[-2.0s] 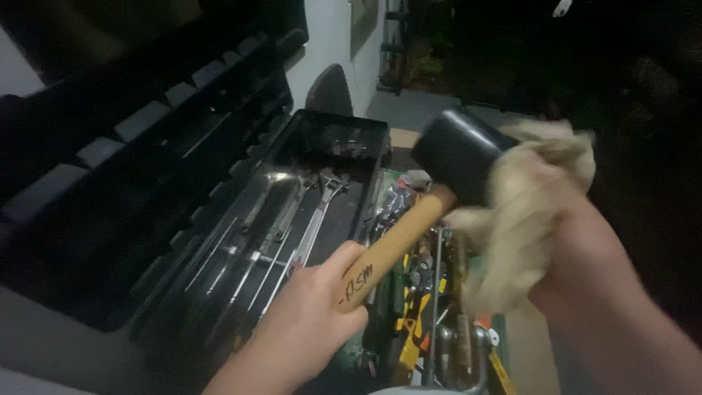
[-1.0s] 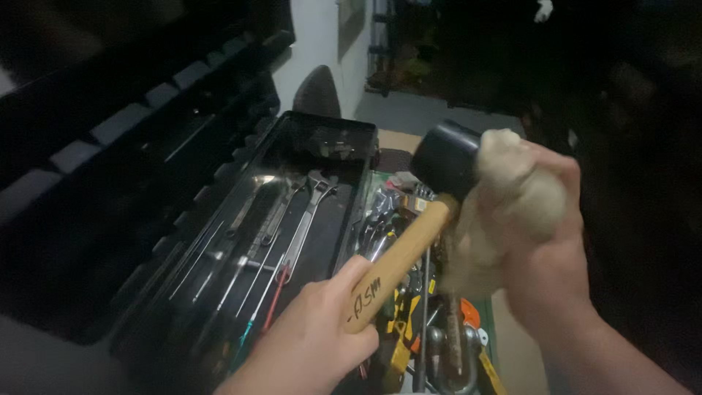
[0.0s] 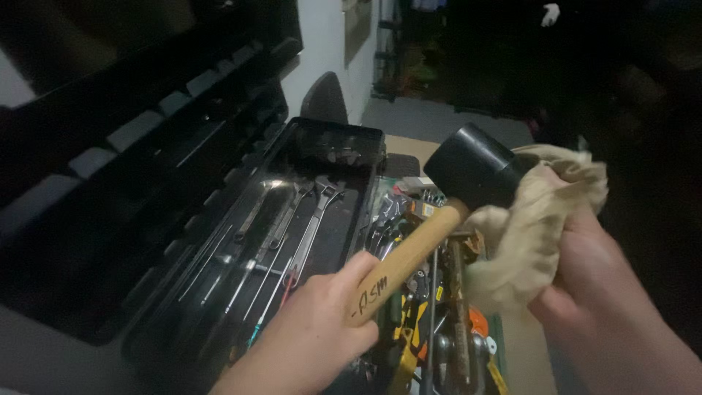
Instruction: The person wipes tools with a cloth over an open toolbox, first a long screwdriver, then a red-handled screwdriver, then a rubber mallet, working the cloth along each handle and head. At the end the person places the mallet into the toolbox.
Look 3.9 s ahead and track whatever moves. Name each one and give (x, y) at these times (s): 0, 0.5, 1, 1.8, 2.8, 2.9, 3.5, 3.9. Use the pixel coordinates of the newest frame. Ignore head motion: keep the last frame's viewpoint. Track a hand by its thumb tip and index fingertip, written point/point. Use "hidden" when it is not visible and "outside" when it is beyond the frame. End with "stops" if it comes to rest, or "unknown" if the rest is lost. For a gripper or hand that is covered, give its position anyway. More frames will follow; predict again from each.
black rubber mallet with wooden handle: (433, 230) (446, 231) (441, 221) (434, 186) (326, 182) (311, 167) (324, 160) (379, 175)
beige cloth: (532, 219) (519, 187) (573, 171) (434, 216) (420, 244) (423, 230) (431, 237) (455, 279)
left hand: (374, 330)/(375, 295) (397, 348)/(407, 306) (400, 326)/(403, 280) (432, 304)/(434, 292) (261, 149)/(311, 109) (239, 131)/(294, 119) (219, 68)/(268, 135) (308, 87)/(351, 178)
right hand: (546, 171)/(517, 181) (484, 238)/(501, 195) (606, 114)/(556, 114) (468, 191)/(424, 200) (407, 296)/(397, 235) (416, 280)/(426, 213) (415, 294)/(407, 237) (428, 301)/(385, 242)

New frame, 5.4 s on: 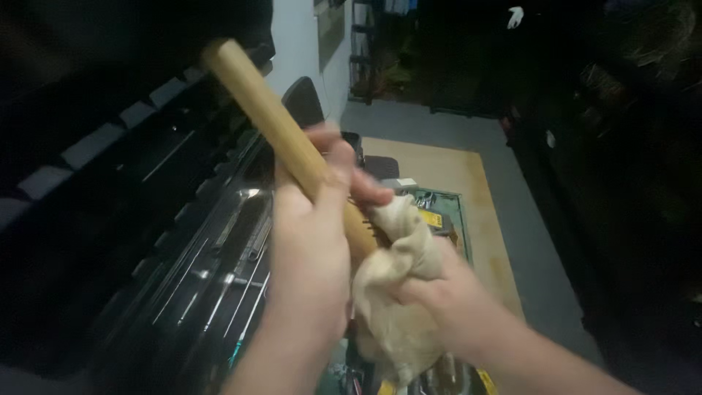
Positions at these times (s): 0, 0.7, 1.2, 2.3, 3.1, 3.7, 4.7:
black rubber mallet with wooden handle: (269, 115) (387, 205) (400, 214) (382, 229) (378, 225) (419, 261) (384, 228)
beige cloth: (397, 280) (420, 108) (484, 107) (427, 187) (436, 216) (526, 183) (483, 173)
left hand: (330, 146)/(335, 148) (383, 260)/(369, 214) (375, 292)/(365, 248) (356, 293)/(352, 260) (338, 297)/(337, 268) (361, 318)/(372, 273) (395, 317)/(391, 307)
right hand: (388, 282)/(373, 249) (385, 127)/(415, 30) (463, 51)/(462, 19) (426, 223)/(396, 157) (410, 242)/(413, 193) (512, 166)/(460, 148) (484, 157)/(465, 110)

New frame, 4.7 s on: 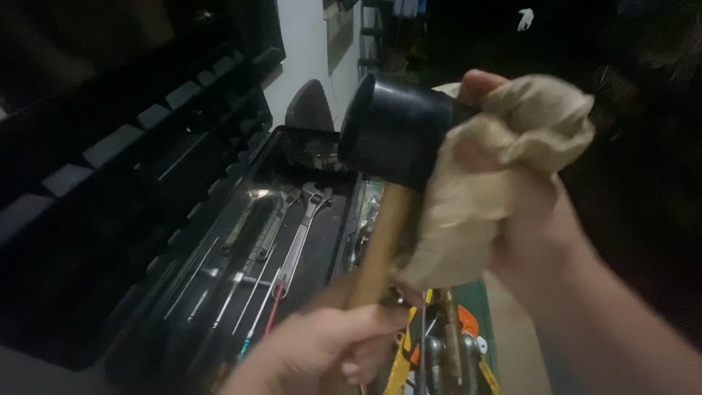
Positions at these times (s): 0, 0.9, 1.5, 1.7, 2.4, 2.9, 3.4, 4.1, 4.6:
black rubber mallet with wooden handle: (389, 225) (416, 266) (396, 262) (414, 279) (414, 205) (394, 153) (294, 168) (330, 207) (341, 207)
beige cloth: (488, 170) (512, 170) (459, 232) (488, 172) (408, 231) (395, 206) (482, 243) (493, 240) (498, 249)
left hand: (400, 313)/(397, 305) (362, 321)/(369, 291) (364, 315)/(364, 293) (390, 335)/(377, 314) (403, 294)/(393, 266) (378, 260)/(376, 257) (293, 222)/(287, 219) (333, 243)/(329, 245) (338, 246)/(339, 249)
right hand: (490, 154)/(470, 109) (445, 259)/(422, 138) (411, 233)/(416, 152) (470, 183)/(440, 167) (411, 194)/(400, 196) (373, 200)/(368, 188) (466, 226)/(468, 215) (471, 233)/(471, 222) (480, 244)/(479, 233)

